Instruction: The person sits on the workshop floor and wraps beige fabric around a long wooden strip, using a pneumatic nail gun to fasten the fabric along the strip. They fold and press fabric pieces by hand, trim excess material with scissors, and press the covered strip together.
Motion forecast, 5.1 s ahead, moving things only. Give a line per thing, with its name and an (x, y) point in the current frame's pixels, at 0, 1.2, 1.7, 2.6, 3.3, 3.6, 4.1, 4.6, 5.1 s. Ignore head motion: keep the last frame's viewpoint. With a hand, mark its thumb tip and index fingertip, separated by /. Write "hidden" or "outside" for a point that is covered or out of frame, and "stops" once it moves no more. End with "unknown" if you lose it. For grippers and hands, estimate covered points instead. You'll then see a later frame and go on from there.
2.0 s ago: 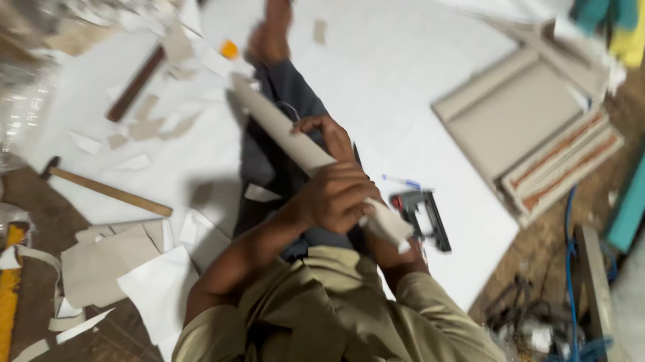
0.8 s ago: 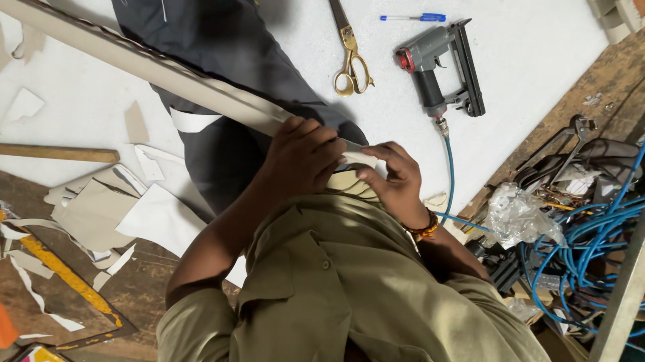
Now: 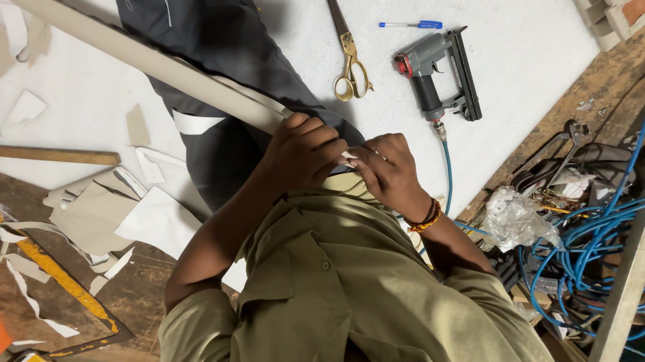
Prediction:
wooden strip wrapped in beige fabric: (192, 80) (249, 112) (293, 200) (389, 325) (336, 298) (324, 298) (242, 287) (208, 264) (245, 299)
left hand: (347, 160)/(343, 145) (364, 183)/(357, 170) (380, 265)/(359, 226) outside/(388, 299) (325, 310)/(325, 283) (341, 359)/(307, 303) (236, 255)/(230, 238) (218, 224)/(194, 205) (270, 268)/(223, 243)
right hand: (353, 164)/(354, 151) (370, 191)/(370, 176) (384, 259)/(389, 251) (411, 310)/(404, 301) (350, 278)/(355, 272) (327, 272)/(328, 263) (266, 266)/(277, 259) (241, 250)/(227, 223) (263, 269)/(266, 252)

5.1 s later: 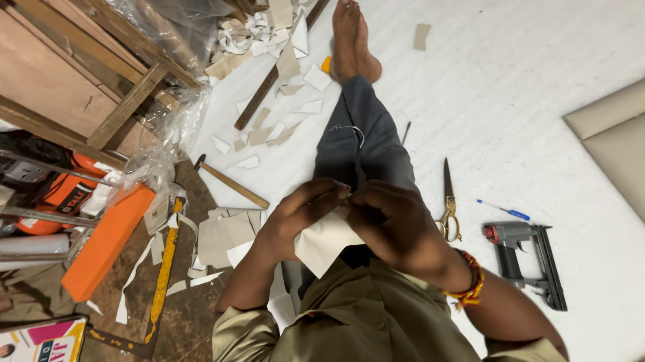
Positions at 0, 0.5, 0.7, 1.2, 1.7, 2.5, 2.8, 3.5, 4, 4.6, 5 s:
wooden strip wrapped in beige fabric: (328, 233) (316, 237) (314, 221) (298, 185) (312, 158) (321, 177) (337, 180) (335, 182) (336, 196) (330, 201) (328, 203)
grey and red pneumatic nail gun: (524, 257) (524, 257) (524, 257) (524, 257) (524, 257) (524, 257) (524, 257) (539, 251) (500, 207) (444, 210) (434, 212)
left hand: (344, 234)/(343, 190) (324, 242)/(328, 202) (324, 231)/(320, 185) (307, 194)/(309, 152) (314, 188)/(324, 137) (338, 169)/(307, 157) (335, 161)/(285, 158) (350, 160)/(306, 156) (361, 180)/(316, 176) (352, 191)/(315, 182) (348, 192)/(295, 178)
right hand: (350, 216)/(354, 213) (339, 215)/(341, 222) (334, 199)/(342, 202) (317, 170)/(322, 175) (328, 143)/(335, 151) (348, 168)/(352, 171) (412, 178)/(411, 176) (503, 239)/(529, 249) (457, 248)/(467, 236) (406, 259)/(403, 250) (403, 252)/(398, 243)

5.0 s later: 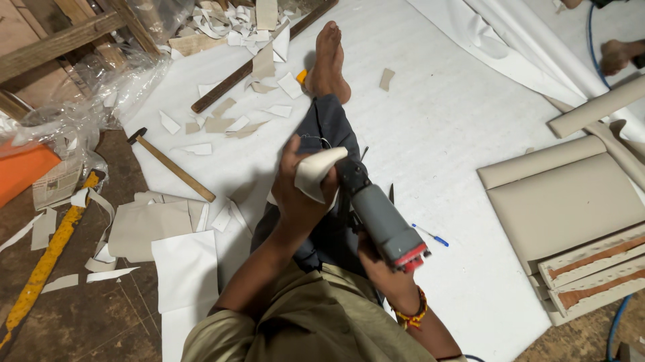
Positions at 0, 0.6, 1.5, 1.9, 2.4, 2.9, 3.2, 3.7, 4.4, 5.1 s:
wooden strip wrapped in beige fabric: (316, 173) (318, 184) (372, 213) (358, 209) (347, 207) (346, 207) (349, 211) (347, 211) stops
grey and red pneumatic nail gun: (379, 219) (439, 257) (421, 304) stops
left hand: (335, 167)/(293, 139) (331, 205)/(295, 140) (371, 233)/(358, 185) (359, 225)/(345, 183) (354, 223)/(345, 183) (363, 227)/(346, 183) (366, 227)/(350, 186) (360, 228)/(347, 185) (360, 229)/(350, 185) (354, 220)/(353, 180)
right hand: (363, 240)/(361, 230) (423, 271)/(445, 263) (406, 212)/(404, 207) (391, 221)/(380, 210) (385, 239)/(370, 219) (390, 235)/(373, 217) (384, 239)/(371, 218) (394, 238)/(361, 220) (392, 232)/(378, 222) (394, 204)/(401, 219)

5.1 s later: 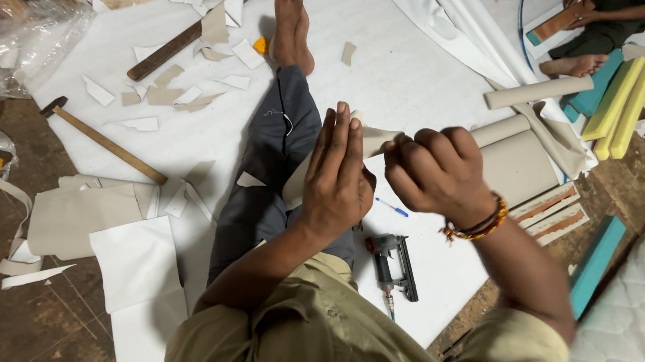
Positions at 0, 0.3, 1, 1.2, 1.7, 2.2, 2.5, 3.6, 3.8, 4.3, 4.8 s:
wooden strip wrapped in beige fabric: (343, 156) (341, 160) (346, 149) (346, 147) (350, 142) (355, 136) (360, 132) (352, 122) (359, 123) (363, 132) (364, 134)
left hand: (349, 165)/(352, 117) (352, 169)/(354, 124) (347, 166)/(341, 126) (346, 161)/(347, 124) (359, 158)/(343, 150) (363, 150)/(355, 144) (359, 153)/(365, 147) (352, 144)/(353, 142) (359, 146)/(359, 145) (352, 154)/(360, 148) (349, 170)/(356, 153)
right hand: (396, 141)/(404, 156) (393, 177)/(390, 189) (364, 146)/(362, 161) (371, 145)/(370, 162) (370, 130)/(365, 146) (384, 136)/(377, 151) (384, 137)/(371, 147) (376, 131)/(373, 140) (382, 132)/(382, 140) (369, 144)/(374, 158) (356, 153)/(362, 156)

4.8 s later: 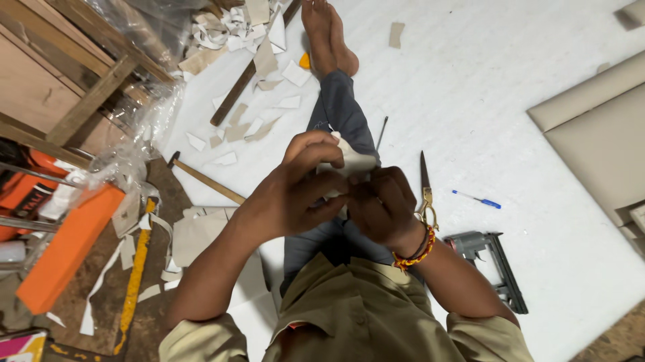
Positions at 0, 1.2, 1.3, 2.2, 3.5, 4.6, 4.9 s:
wooden strip wrapped in beige fabric: (351, 163) (313, 171) (311, 173) (301, 160) (297, 153) (307, 158) (303, 161)
grey and red pneumatic nail gun: (486, 263) (486, 263) (486, 263) (487, 246) (357, 180) (415, 163) (401, 153)
left hand: (342, 205)/(338, 190) (320, 179)/(282, 168) (306, 163)/(267, 155) (291, 145)/(245, 132) (285, 168)/(243, 136) (301, 138)/(301, 127) (307, 145)/(305, 148)
right hand: (350, 184)/(355, 187) (338, 209)/(341, 208) (364, 201)/(365, 199) (475, 240)/(486, 244) (362, 202)/(365, 180) (410, 180)/(424, 157) (394, 174)/(397, 154)

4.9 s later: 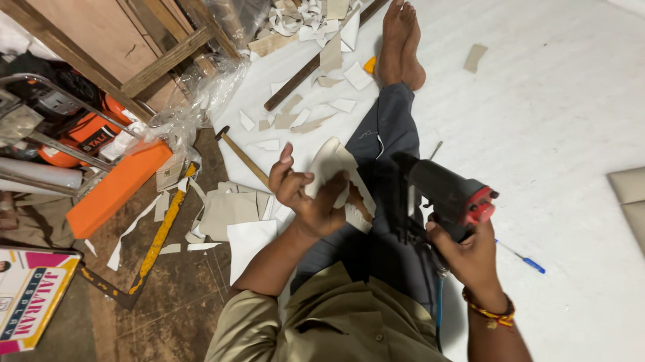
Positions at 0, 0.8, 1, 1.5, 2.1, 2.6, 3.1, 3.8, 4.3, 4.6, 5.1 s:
wooden strip wrapped in beige fabric: (341, 183) (340, 166) (336, 161) (333, 162) (332, 158) (344, 173) (352, 177) (362, 190) stops
grey and red pneumatic nail gun: (443, 199) (399, 165) (405, 169) (397, 169) (393, 166) (464, 182) (487, 191) (518, 255) (507, 264) (512, 273) (524, 277)
left hand: (349, 177)/(347, 181) (346, 167)/(345, 166) (349, 157)/(344, 163) (344, 166)/(344, 173) (346, 165)/(343, 172) (349, 160)/(353, 165) (347, 174)/(359, 158) (434, 278)/(451, 308) (440, 321)/(462, 314) (441, 334)/(469, 312) (438, 342)/(466, 317)
right hand: (431, 226)/(440, 206) (406, 197)/(417, 166) (412, 201)/(416, 180) (416, 208)/(417, 190) (413, 206)/(412, 186) (456, 212)/(455, 202) (484, 225)/(473, 196) (529, 273)/(519, 251) (530, 276)/(523, 253) (535, 280)/(530, 259) (553, 284)/(553, 282)

